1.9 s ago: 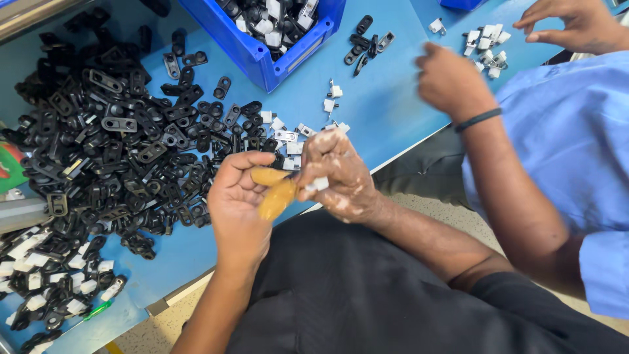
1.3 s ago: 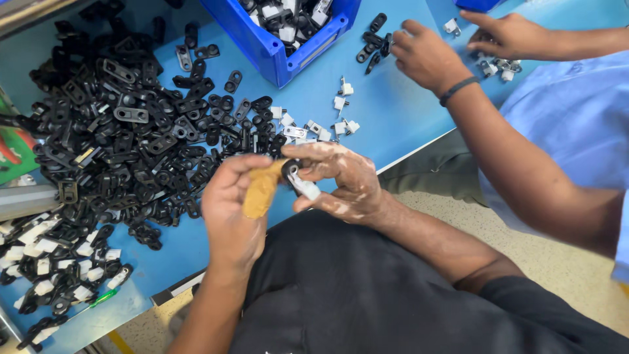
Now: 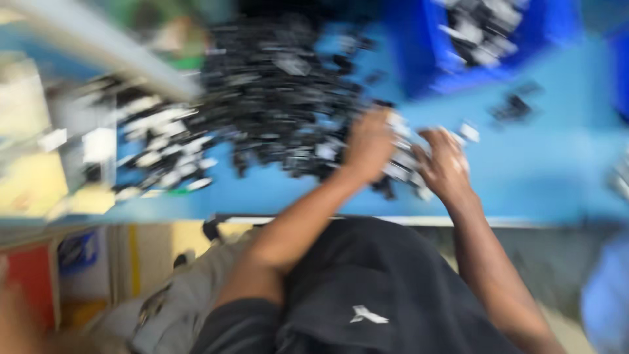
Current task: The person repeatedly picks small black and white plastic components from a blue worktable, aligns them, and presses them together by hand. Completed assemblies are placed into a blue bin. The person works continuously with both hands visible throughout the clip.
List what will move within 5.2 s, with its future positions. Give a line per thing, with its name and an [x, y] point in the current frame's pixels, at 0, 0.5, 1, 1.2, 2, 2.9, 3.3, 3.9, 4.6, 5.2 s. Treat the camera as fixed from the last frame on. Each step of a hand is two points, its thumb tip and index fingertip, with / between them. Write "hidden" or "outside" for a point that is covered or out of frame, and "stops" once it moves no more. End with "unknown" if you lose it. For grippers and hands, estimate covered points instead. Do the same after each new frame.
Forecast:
black oval plastic link: hidden [388, 150] [391, 160] [399, 163] hidden [434, 154] [439, 155] [440, 152] hidden hidden
white plastic clip: hidden hidden [429, 142] [427, 144] [436, 149] [450, 156] [465, 169] [437, 175] [506, 85] hidden
left hand: [396, 141]/[392, 125] [378, 148]/[391, 128] [386, 149]/[397, 137] [393, 149]/[405, 142] [412, 163]/[418, 143] [421, 157]/[421, 137] [423, 162]/[418, 144] [419, 149]/[421, 132] [373, 139]/[378, 126] [355, 124]/[353, 113]
right hand: [415, 149]/[423, 133] [404, 154]/[407, 141] [425, 152]/[434, 133] [426, 153]/[434, 135] [432, 155]/[437, 140] [436, 165]/[460, 145] [437, 169]/[449, 157] [415, 184]/[445, 159] [480, 125]/[521, 87] [417, 135]/[423, 117]

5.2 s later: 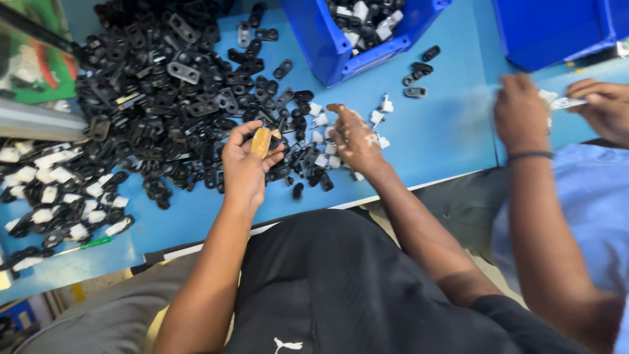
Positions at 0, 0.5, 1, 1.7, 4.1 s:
black oval plastic link: [273, 143] [302, 154] [307, 165] [306, 158] hidden
white plastic clip: hidden [318, 140] [317, 153] [317, 151] hidden
left hand: [266, 138]/[262, 127] [289, 147]/[292, 140] [291, 162]/[305, 148] [305, 172]/[303, 147] [285, 157]/[284, 148]
right hand: [331, 134]/[332, 115] [314, 151]/[315, 132] [317, 160]/[318, 145] [316, 159]/[316, 143] [233, 186]/[251, 157]

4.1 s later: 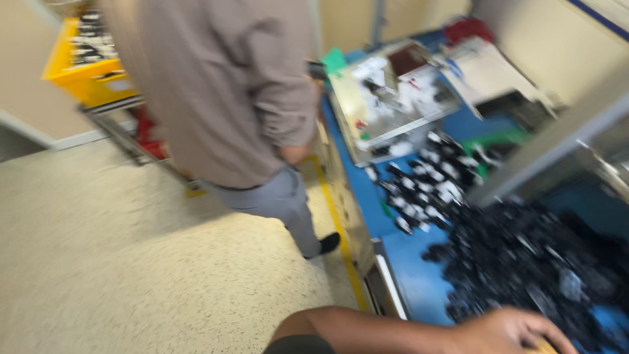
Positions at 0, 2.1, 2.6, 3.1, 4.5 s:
left hand: outside [479, 296]/[491, 291] [505, 301]/[512, 300] [526, 334]/[544, 327] outside

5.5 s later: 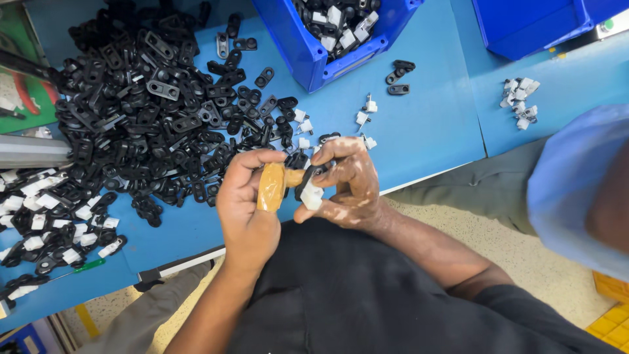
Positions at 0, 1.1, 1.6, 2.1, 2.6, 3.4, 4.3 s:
black oval plastic link: [306, 181] [319, 116] hidden hidden hidden hidden hidden
white plastic clip: [312, 196] [328, 118] [334, 22] hidden hidden hidden hidden
black oval plastic link: hidden hidden [273, 183] [284, 182] [295, 181] [286, 162] [299, 163]
white plastic clip: [371, 105] [371, 105] [366, 100] [363, 96] [312, 156] [297, 162] [321, 163]
left hand: [282, 179]/[279, 162] [256, 172]/[252, 157] [259, 184]/[265, 180] [302, 228]/[317, 212] [280, 179]/[290, 165] [286, 179]/[276, 153] [290, 171]/[277, 152]
right hand: [293, 219]/[316, 178] [328, 124]/[329, 109] [343, 66]/[358, 30] [357, 105]/[362, 91] [318, 159]/[315, 143] [300, 177]/[298, 148] [307, 173]/[316, 150]

